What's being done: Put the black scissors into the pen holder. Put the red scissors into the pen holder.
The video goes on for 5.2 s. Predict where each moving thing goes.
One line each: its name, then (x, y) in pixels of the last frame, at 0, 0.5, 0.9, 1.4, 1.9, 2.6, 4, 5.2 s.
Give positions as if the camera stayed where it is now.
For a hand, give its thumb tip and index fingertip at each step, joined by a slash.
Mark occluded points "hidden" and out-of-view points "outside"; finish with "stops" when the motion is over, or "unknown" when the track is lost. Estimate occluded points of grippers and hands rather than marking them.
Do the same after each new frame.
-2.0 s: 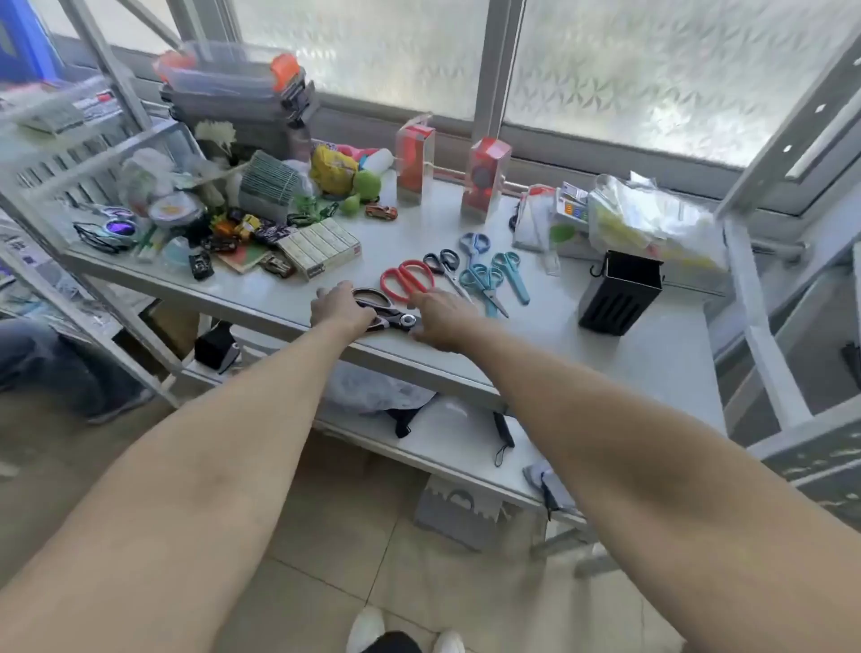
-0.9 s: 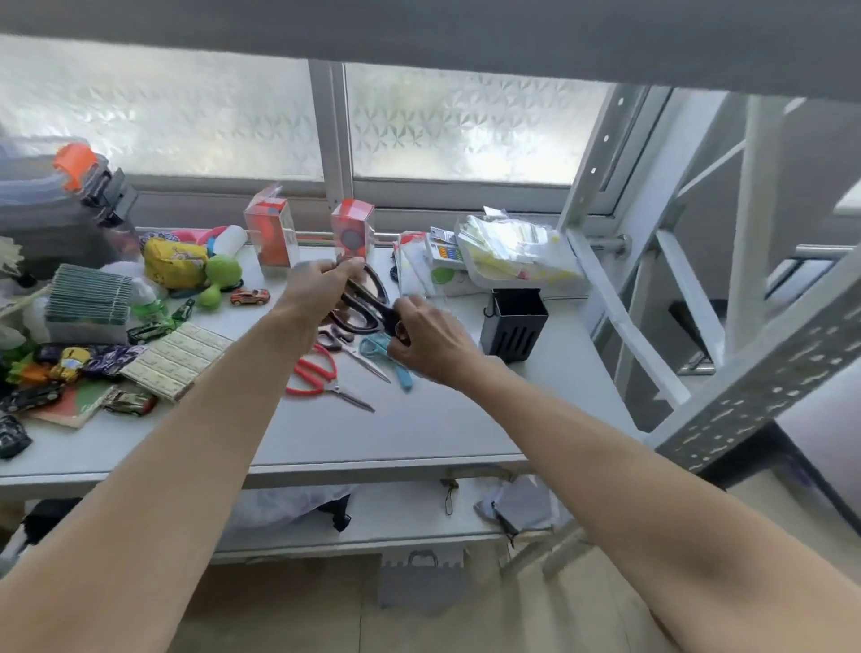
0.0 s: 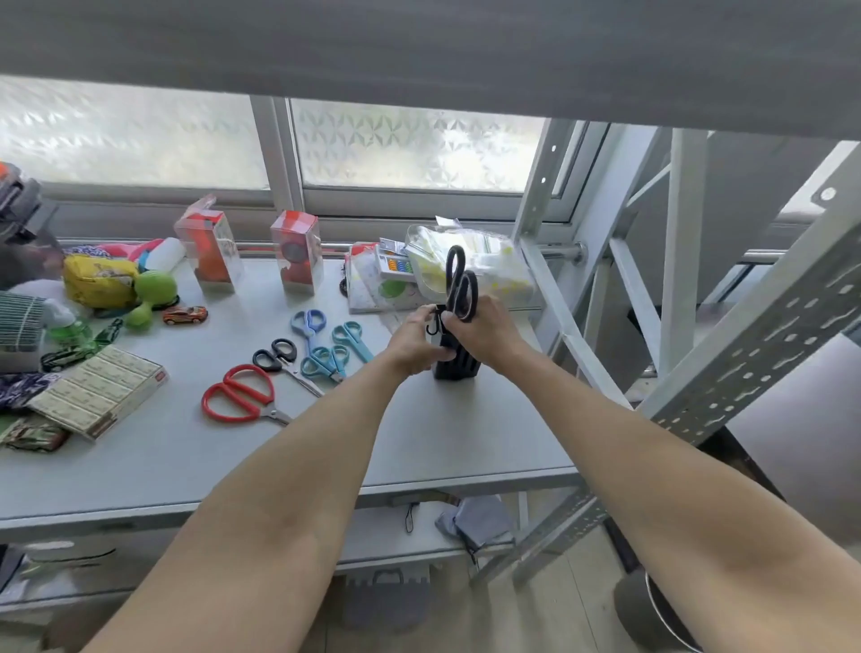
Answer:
large black scissors: (459, 296) (441, 302) (442, 309) stops
red scissors: (252, 400) (252, 400) (252, 400) (252, 400) (252, 400) (252, 401) (490, 279) (462, 313)
left hand: (453, 353)/(437, 305) (450, 354)/(444, 316) (454, 351)/(442, 312) (452, 356)/(439, 309) (321, 342)/(324, 334) (223, 387)/(216, 382) (441, 358)/(428, 307) (444, 353)/(439, 313)
right hand: (454, 318)/(458, 325) (423, 320)/(439, 304) (426, 333)/(448, 306) (481, 283)/(469, 303) (383, 300)/(377, 320) (294, 408)/(285, 400) (472, 301)/(471, 293) (489, 286)/(473, 308)

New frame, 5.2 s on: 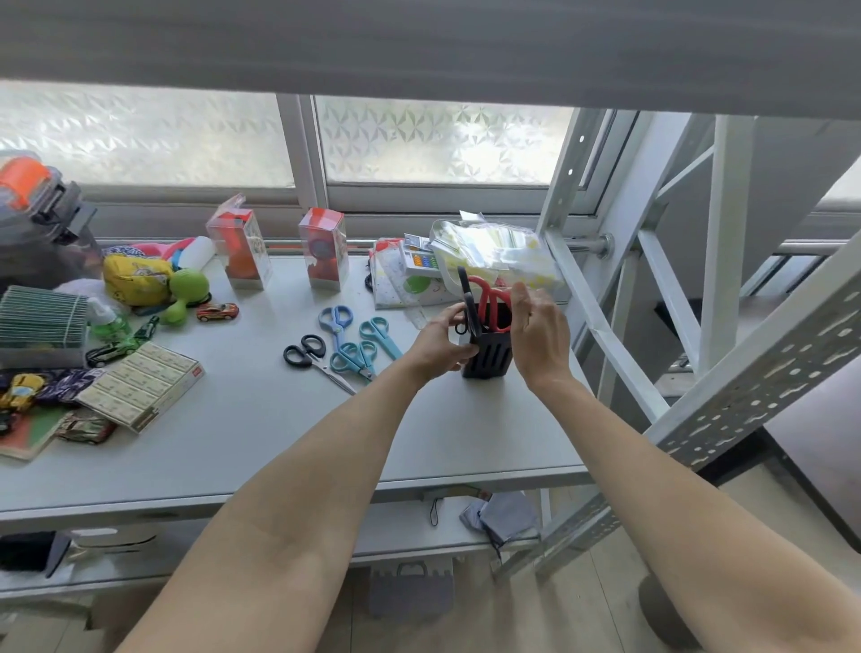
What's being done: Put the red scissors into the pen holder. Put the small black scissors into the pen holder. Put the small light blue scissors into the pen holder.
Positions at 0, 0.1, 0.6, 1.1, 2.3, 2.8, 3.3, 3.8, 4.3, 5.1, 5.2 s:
small black scissors: (315, 359) (315, 359) (315, 359) (308, 371) (590, 307) (515, 292) (517, 311) (522, 321) stops
small light blue scissors: (350, 364) (350, 364) (350, 364) (350, 364) (350, 364) (350, 364) (350, 364) (350, 364) (357, 373) (606, 284) (583, 269)
left hand: (473, 349)/(467, 309) (471, 351)/(464, 307) (289, 344)/(282, 328) (297, 357)/(292, 358) (478, 356)/(455, 302) (486, 347)/(473, 314) (483, 351)/(470, 311) (324, 348)/(317, 334) (352, 362)/(351, 367) (483, 352)/(459, 303) (485, 349)/(468, 312)
right hand: (521, 281)/(504, 304) (532, 276)/(516, 291) (354, 349)/(350, 350) (343, 397)/(331, 386) (575, 303)/(584, 300) (516, 278)/(509, 308) (527, 286)/(506, 303) (419, 363)/(410, 365) (372, 387)/(375, 366) (593, 272)/(579, 285) (570, 254)/(559, 270)

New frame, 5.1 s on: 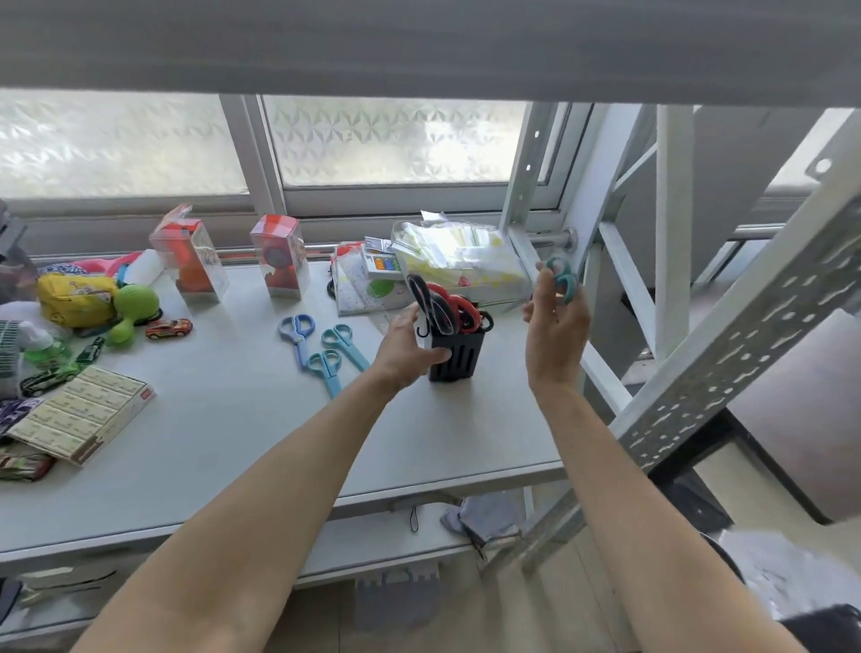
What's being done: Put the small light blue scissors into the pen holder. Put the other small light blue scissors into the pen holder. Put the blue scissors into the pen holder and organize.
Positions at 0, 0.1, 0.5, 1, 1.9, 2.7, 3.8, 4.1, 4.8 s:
small light blue scissors: (560, 280) (538, 265) (486, 295) (466, 302) hidden hidden hidden hidden hidden
small light blue scissors with blade cover: (327, 370) (327, 370) (327, 370) (327, 370) (347, 400) (520, 266) (466, 298) stops
small light blue scissors with blade cover: (344, 343) (344, 343) (344, 343) (344, 343) (344, 343) (344, 343) (344, 343) (348, 349) (384, 398)
left hand: (447, 355)/(421, 306) (448, 352)/(431, 314) (447, 349)/(434, 316) (431, 349)/(415, 316) (332, 393)/(332, 397) (448, 349)/(428, 312) (366, 348)/(360, 325) (326, 350)/(337, 323) (380, 373)/(381, 388)
right hand: (547, 268)/(536, 282) (524, 251)/(516, 267) (475, 284)/(482, 316) (509, 289)/(486, 306) (357, 405)/(362, 397) (513, 260)/(509, 269) (469, 364)/(452, 379) (359, 365)/(353, 344) (391, 414)/(396, 414)

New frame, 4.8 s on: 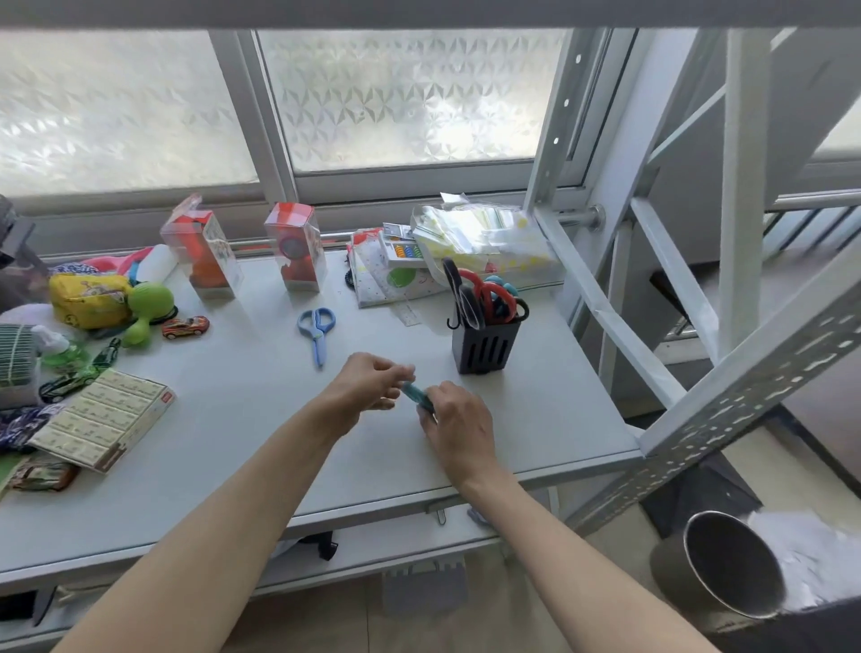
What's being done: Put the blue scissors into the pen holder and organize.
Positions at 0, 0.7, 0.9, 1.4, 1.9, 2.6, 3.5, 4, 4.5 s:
small light blue scissors with blade cover: (416, 394) (567, 249) (533, 260) (506, 283) (506, 299) stops
blue scissors: (318, 331) (318, 331) (318, 331) (318, 331) (318, 331) (320, 341) (418, 375) (588, 266) (525, 263)
left hand: (410, 369)/(411, 383) (487, 342)/(467, 304) (483, 343)/(466, 304) (485, 342)/(470, 306) (363, 341)/(361, 323) (291, 355)/(315, 342) (411, 346)/(401, 358) (479, 346)/(460, 304) (482, 343)/(469, 305)
right hand: (423, 411)/(428, 411) (560, 235)/(557, 250) (525, 253)/(522, 264) (511, 272)/(502, 300) (539, 274)/(524, 288) (328, 370)/(326, 367) (416, 391)/(418, 367) (584, 262)/(597, 253) (529, 259)/(531, 260)

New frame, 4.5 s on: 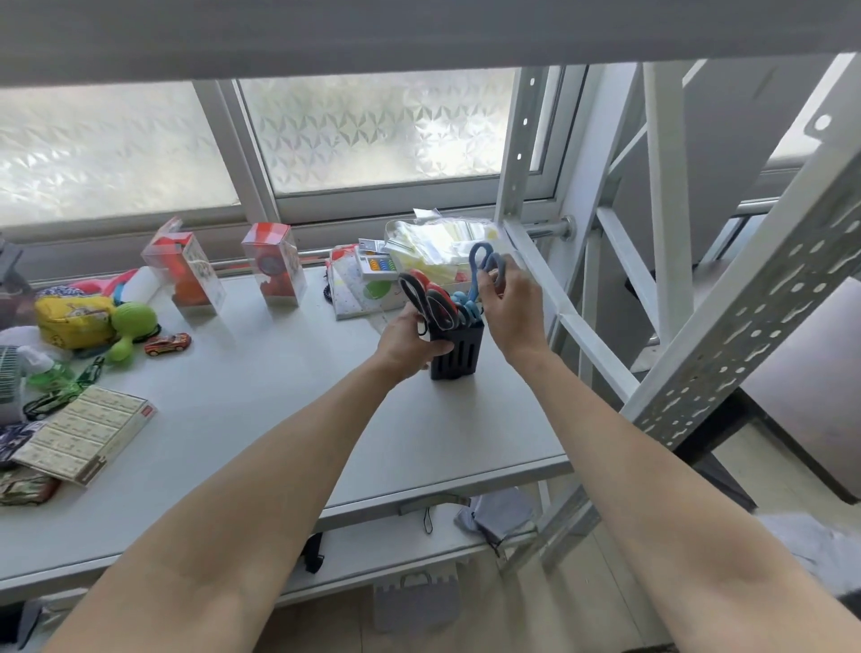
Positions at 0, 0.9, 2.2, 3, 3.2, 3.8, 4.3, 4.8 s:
large black scissors: (429, 304) (428, 301) (417, 285) stops
red scissors: (441, 298) (442, 301) (429, 286) (430, 290) (433, 296) (431, 295) stops
blue scissors: (483, 271) (468, 290) (458, 299) (460, 296) (473, 299) (469, 304) stops
left hand: (447, 348)/(435, 313) (472, 333)/(429, 292) (449, 331)/(435, 293) (450, 333)/(437, 297) (449, 340)/(440, 299) (460, 335)/(442, 294) (450, 290)/(437, 284) (449, 311)/(434, 285)
right hand: (485, 267)/(487, 268) (478, 274)/(465, 275) (444, 314)/(451, 283) (449, 303)/(458, 284) (467, 320)/(470, 273) (468, 319)/(465, 310) (469, 305)/(463, 285) (470, 304)/(464, 284)

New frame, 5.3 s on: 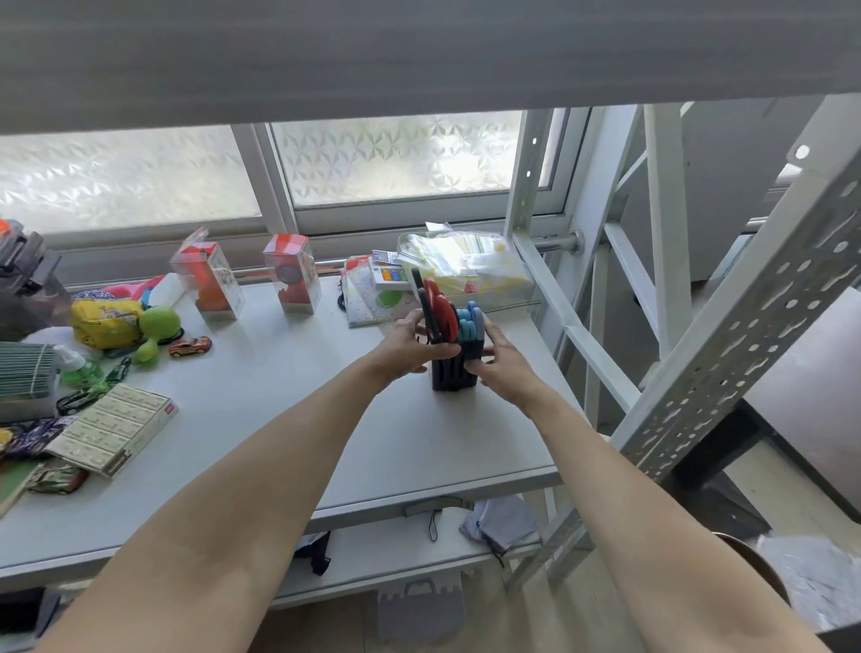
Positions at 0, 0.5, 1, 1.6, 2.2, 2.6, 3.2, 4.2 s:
left hand: (457, 352)/(443, 320) (466, 349)/(440, 310) (458, 346)/(445, 312) (452, 348)/(439, 308) (453, 347)/(438, 304) (453, 348)/(437, 304) (456, 349)/(437, 302) (443, 366)/(438, 353)
right hand: (467, 361)/(477, 307) (472, 316)/(463, 300) (456, 336)/(447, 299) (471, 320)/(475, 312) (471, 313)/(476, 319) (466, 316)/(475, 321) (471, 318)/(480, 327) (482, 366)/(464, 348)

